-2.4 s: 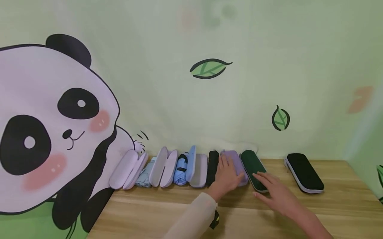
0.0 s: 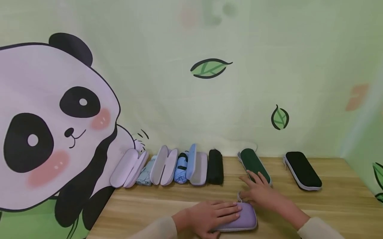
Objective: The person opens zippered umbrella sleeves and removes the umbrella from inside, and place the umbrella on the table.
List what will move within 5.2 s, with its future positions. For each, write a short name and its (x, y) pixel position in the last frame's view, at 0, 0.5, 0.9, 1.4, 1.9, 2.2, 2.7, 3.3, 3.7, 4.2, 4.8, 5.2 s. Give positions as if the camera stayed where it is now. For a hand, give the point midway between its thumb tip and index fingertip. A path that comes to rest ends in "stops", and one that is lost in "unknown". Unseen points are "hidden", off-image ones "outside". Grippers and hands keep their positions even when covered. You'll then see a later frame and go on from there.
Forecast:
purple zippered umbrella case: (232, 217) (232, 218) (233, 217) (232, 216) (232, 208) (229, 202) (229, 197) (230, 204) (229, 204) (228, 203) (225, 217) (226, 216)
left hand: (226, 216) (226, 216) (225, 215) (225, 212) (226, 204) (225, 199) (228, 191) (229, 206) (228, 208) (228, 207) (226, 214) (222, 209)
right hand: (238, 194) (240, 196) (240, 195) (247, 197) (248, 201) (243, 197) (235, 195) (237, 199) (237, 205) (236, 219) (243, 209) (244, 207)

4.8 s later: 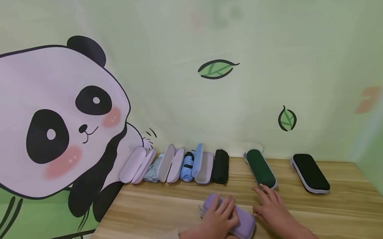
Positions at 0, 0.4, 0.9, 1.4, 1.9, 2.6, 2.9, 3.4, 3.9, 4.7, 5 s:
purple zippered umbrella case: (229, 216) (231, 215) (230, 210) (229, 203) (229, 203) (232, 199) (231, 198) (232, 198) (232, 198) (234, 199) (236, 205)
left hand: (230, 213) (227, 208) (227, 202) (228, 197) (227, 207) (233, 199) (232, 196) (232, 196) (232, 195) (233, 183) (240, 197)
right hand: (248, 209) (249, 207) (250, 209) (247, 209) (243, 188) (236, 204) (236, 204) (234, 204) (249, 190) (252, 183) (252, 178)

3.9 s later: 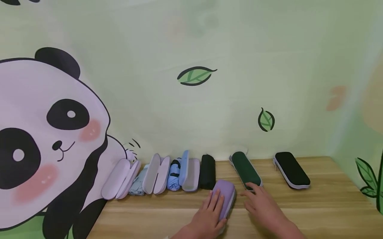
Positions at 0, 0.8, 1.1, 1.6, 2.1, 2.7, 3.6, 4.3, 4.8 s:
purple zippered umbrella case: (220, 202) (222, 203) (225, 210) (228, 212) (233, 203) (227, 207) (219, 214) stops
cream patterned folded umbrella: hidden hidden hidden hidden hidden (234, 204) (231, 211) (240, 191) (243, 196)
left hand: (220, 200) (221, 187) (228, 201) (238, 212) (240, 208) (215, 208) (215, 208) (223, 219) (232, 216)
right hand: (236, 192) (239, 185) (239, 180) (237, 181) (237, 183) (225, 193) (217, 200) (230, 179) (230, 185)

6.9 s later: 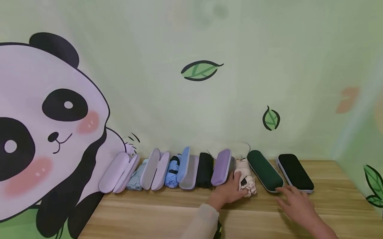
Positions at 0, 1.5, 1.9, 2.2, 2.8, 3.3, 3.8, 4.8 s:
dark green zippered umbrella case: (265, 171) (265, 173) (264, 173) (264, 173) (265, 185) (257, 208) (238, 220) (235, 219)
left hand: (237, 175) (257, 171) (267, 164) (269, 167) (272, 184) (256, 217) (231, 228) (230, 225)
right hand: (265, 187) (276, 181) (281, 184) (284, 187) (281, 186) (269, 193) (245, 199) (239, 197)

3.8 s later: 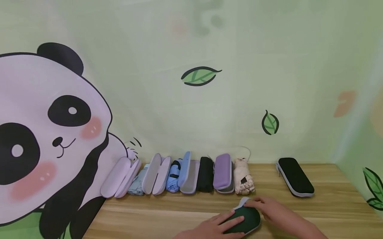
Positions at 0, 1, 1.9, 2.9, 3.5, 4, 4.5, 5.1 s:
dark green zippered umbrella case: (239, 224) (237, 223) (237, 220) (222, 212) (225, 217) (220, 205) (221, 208) (224, 208)
left hand: (232, 232) (232, 229) (231, 226) (223, 214) (216, 209) (219, 201) stops
right hand: (246, 202) (240, 201) (248, 203) (227, 217) (239, 209) (230, 209) (222, 214) (226, 205)

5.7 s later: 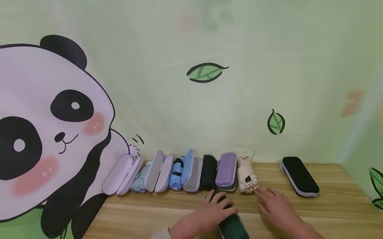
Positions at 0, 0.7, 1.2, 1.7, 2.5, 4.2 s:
dark green zippered umbrella case: (230, 219) (228, 216) (227, 216) (220, 217) stops
dark green folded umbrella: hidden hidden (230, 217) (230, 217) (236, 219) (265, 224)
left hand: (224, 212) (239, 223) (224, 216) (211, 223) (216, 222) (217, 224)
right hand: (248, 192) (240, 192) (236, 191) (225, 192) (226, 198) (248, 198)

